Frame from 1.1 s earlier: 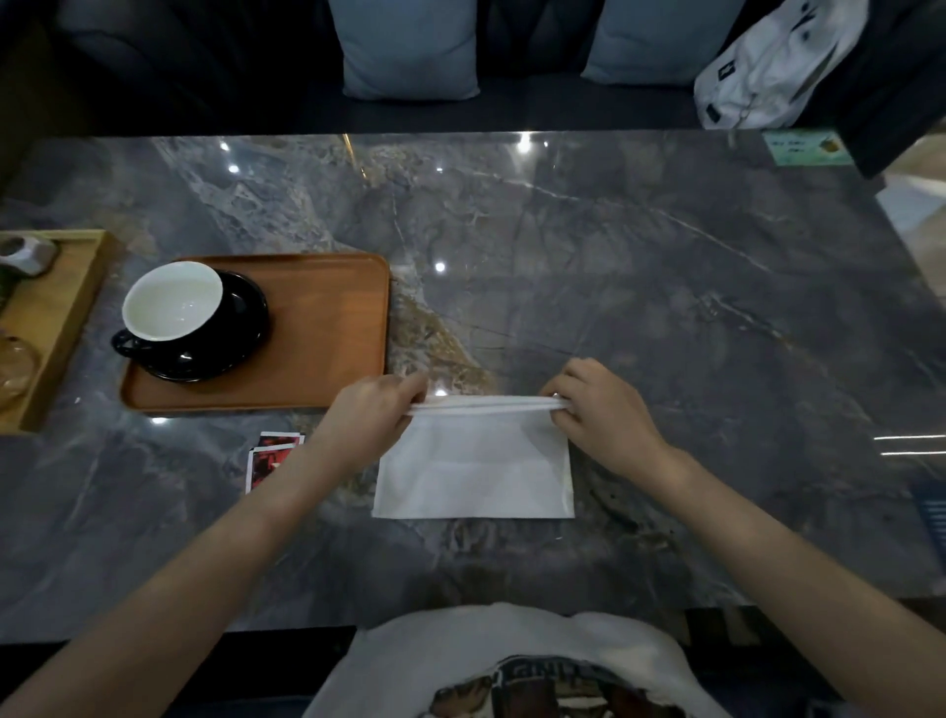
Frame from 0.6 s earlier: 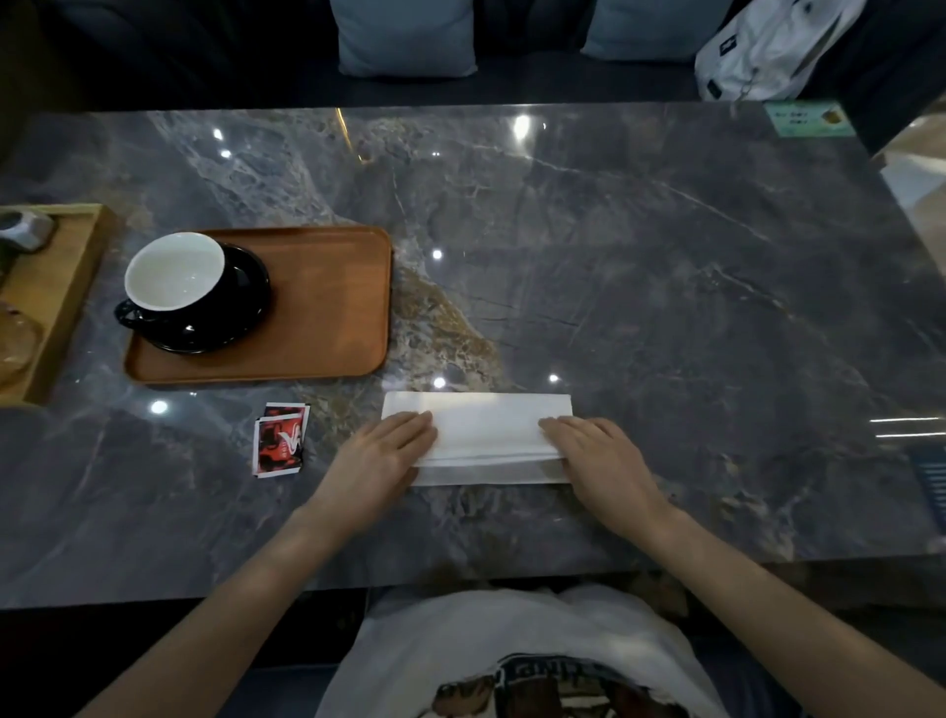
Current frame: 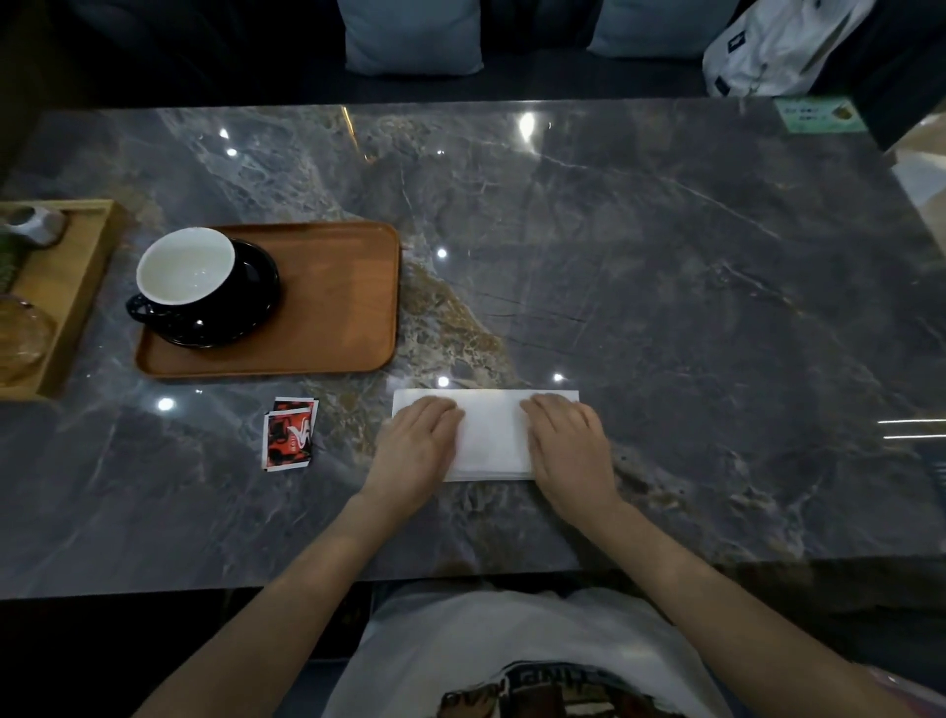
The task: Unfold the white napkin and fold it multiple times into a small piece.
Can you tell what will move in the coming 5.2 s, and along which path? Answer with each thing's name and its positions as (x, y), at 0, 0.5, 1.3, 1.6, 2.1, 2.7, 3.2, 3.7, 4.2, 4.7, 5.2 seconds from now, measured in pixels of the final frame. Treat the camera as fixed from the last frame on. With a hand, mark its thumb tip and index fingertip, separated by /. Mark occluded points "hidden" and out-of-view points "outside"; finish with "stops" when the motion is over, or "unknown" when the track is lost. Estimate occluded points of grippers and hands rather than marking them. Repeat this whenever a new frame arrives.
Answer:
white napkin: (486, 434) (486, 435) (487, 433) (488, 423) (484, 419) (426, 422) (436, 419) (437, 416) (443, 415) (443, 418) (419, 418)
left hand: (452, 436)/(452, 421) (438, 444)/(417, 414) (471, 465)/(471, 423) (487, 447)/(480, 410) (488, 436)/(485, 397) (383, 407)/(403, 413) (402, 440)/(400, 437) (424, 420)/(415, 389) (420, 432)/(402, 388) (416, 440)/(394, 392) (387, 411)/(387, 390)
right hand: (536, 431)/(533, 415) (536, 434)/(561, 400) (563, 416)/(573, 392) (557, 401)/(565, 389) (540, 383)/(541, 389) (411, 382)/(423, 412) (394, 383)/(410, 409) (438, 417)/(456, 381) (465, 435)/(478, 397) (474, 422)/(494, 402) (441, 419)/(445, 393)

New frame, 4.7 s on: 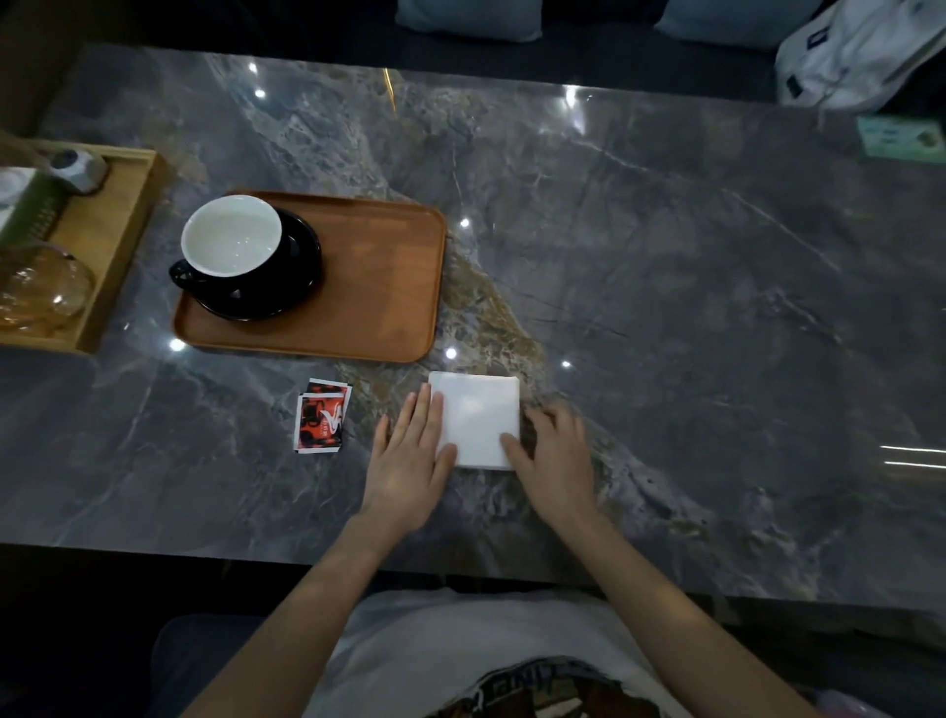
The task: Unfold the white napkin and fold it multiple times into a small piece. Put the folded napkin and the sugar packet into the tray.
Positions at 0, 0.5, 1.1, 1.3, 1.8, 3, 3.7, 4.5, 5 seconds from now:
white napkin: (476, 420) (454, 421) (375, 292) (379, 253) (395, 239) stops
red and black sugar packet: (319, 422) (319, 422) (319, 422) (319, 422) (319, 422) (318, 417) (314, 427) (348, 323) (358, 325)
red and black sugar packet: (330, 389) (330, 389) (330, 389) (330, 389) (330, 389) (330, 389) (333, 400) (388, 321) (393, 334)
left hand: (450, 443)/(430, 389) (426, 413)/(425, 388) (351, 289)/(365, 274) (354, 243)/(365, 238) (359, 229)/(346, 238) (314, 407)/(311, 374) (297, 427)/(287, 409) (336, 317)/(331, 306) (339, 323)/(351, 292)
right hand: (507, 429)/(527, 409) (478, 426)/(485, 401) (391, 251)/(400, 245) (404, 236)/(407, 236) (425, 225)/(436, 227) (348, 384)/(348, 368) (328, 410)/(333, 391) (393, 328)/(399, 324) (394, 331)/(424, 343)

